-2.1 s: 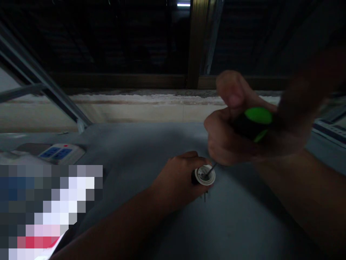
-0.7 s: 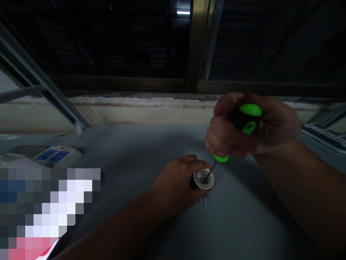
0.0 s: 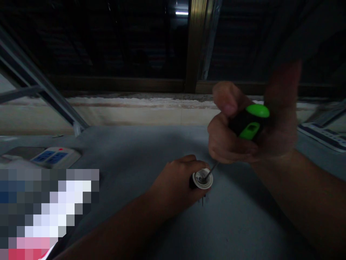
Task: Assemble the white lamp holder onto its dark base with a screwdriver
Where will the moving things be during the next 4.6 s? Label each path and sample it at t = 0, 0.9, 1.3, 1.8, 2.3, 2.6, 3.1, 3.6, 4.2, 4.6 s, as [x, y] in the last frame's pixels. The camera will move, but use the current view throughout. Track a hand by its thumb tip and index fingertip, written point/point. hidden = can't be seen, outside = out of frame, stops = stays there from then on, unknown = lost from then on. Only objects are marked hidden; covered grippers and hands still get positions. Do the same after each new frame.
green and black screwdriver: [243, 130] [230, 141] [216, 142] [217, 140] [214, 139] [223, 139] [221, 144] [222, 134] [224, 142] [225, 148]
right hand: [270, 56]/[242, 117] [216, 109]/[211, 140] [219, 123]/[211, 127] [251, 108]/[209, 121] [236, 121]/[196, 118] unknown

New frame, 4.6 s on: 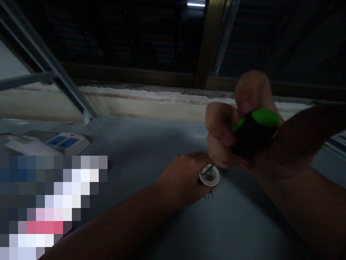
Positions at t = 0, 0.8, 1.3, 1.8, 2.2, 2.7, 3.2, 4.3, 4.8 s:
green and black screwdriver: [249, 136] [253, 120] [253, 141] [320, 81] [218, 134] [214, 140] [213, 142] [208, 139] [212, 141]
white round lamp holder: [210, 175] [207, 175] [207, 176] [205, 174] [193, 153] [188, 150] [188, 144] [184, 143] [180, 146]
dark plastic base body: [201, 181] [198, 180] [200, 172] [203, 163] [204, 156] [208, 149] [209, 152] [214, 155] [205, 148]
left hand: [214, 183]/[213, 174] [209, 181]/[210, 175] [208, 181]/[210, 176] [207, 179]/[209, 174] [202, 160]/[200, 150] [191, 155]/[196, 147] [195, 152]/[192, 139] [190, 149]/[185, 142] [179, 158]/[181, 153]

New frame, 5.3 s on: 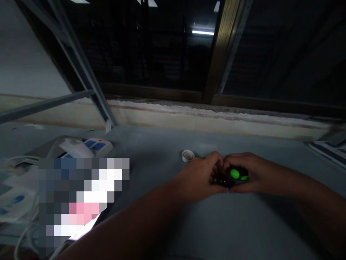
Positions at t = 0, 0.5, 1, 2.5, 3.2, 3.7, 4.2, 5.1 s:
green and black screwdriver: [239, 174] [294, 150] [272, 155] [264, 151] [263, 150] [265, 152] [266, 149] [270, 149]
left hand: [229, 193]/[225, 170] [221, 190]/[228, 183] stops
right hand: [231, 192]/[229, 178] [341, 116]/[302, 142] [306, 132]/[275, 143] [298, 127]/[277, 136] [288, 119]/[269, 135] [306, 127]/[279, 136] [300, 125]/[279, 131] [301, 131]/[283, 129]

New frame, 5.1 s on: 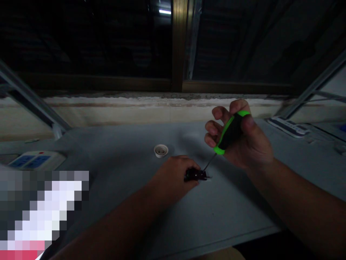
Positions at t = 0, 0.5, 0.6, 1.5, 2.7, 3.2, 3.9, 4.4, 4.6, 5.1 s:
green and black screwdriver: [228, 136] [234, 137] [230, 137] [210, 163] [213, 157] [216, 154] [213, 171] [214, 166] [213, 161] [211, 156]
dark plastic base body: [196, 175] [195, 175] [195, 175] [192, 167] [197, 166] [199, 164] [202, 175] [198, 173] [196, 168] [192, 167]
left hand: [196, 184]/[201, 175] [196, 182]/[202, 176] [196, 183]/[201, 176] [195, 175]/[196, 165] [196, 158]/[194, 157] [209, 173]/[207, 164] [207, 184]/[203, 177] [209, 181]/[201, 171] [207, 174]/[201, 168] [200, 171]/[198, 162]
right hand: [251, 114]/[238, 113] [270, 106]/[244, 120] [253, 106]/[236, 121] [205, 169]/[206, 170] [205, 169]/[201, 167] [205, 167]/[205, 164] [212, 180]/[209, 177] [210, 175]/[206, 172] [206, 173]/[205, 169] [207, 166]/[206, 165]

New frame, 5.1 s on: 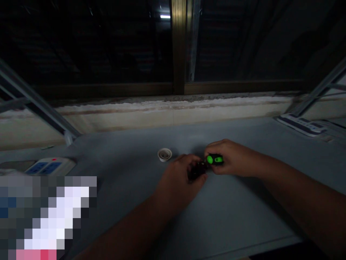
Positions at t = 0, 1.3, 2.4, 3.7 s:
green and black screwdriver: [216, 160] hidden [216, 151] [216, 151]
dark plastic base body: [197, 170] [189, 150] [181, 150] hidden
dark reddish base half-shell: hidden [205, 145] [207, 145] [199, 153]
left hand: [205, 176]/[203, 166] [196, 158]/[192, 150] [187, 155]/[190, 146] [194, 151]/[190, 146]
right hand: [213, 169]/[211, 169] [207, 160]/[206, 151] [210, 153]/[203, 144] [200, 165]/[198, 146]

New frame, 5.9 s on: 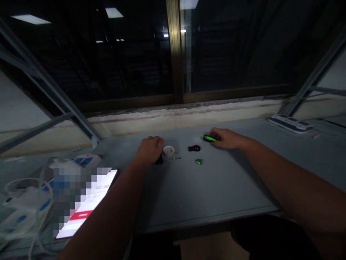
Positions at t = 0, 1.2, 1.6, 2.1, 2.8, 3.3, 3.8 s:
dark reddish base half-shell: [194, 148] [194, 148] [194, 148] [194, 148] [194, 148] [194, 149] [202, 146]
right hand: [212, 143]/[210, 138] [219, 141]/[222, 133] [222, 140]/[222, 133] [221, 143]/[220, 135] [220, 146]/[218, 139] [197, 152]/[191, 147] [200, 150]/[197, 148]

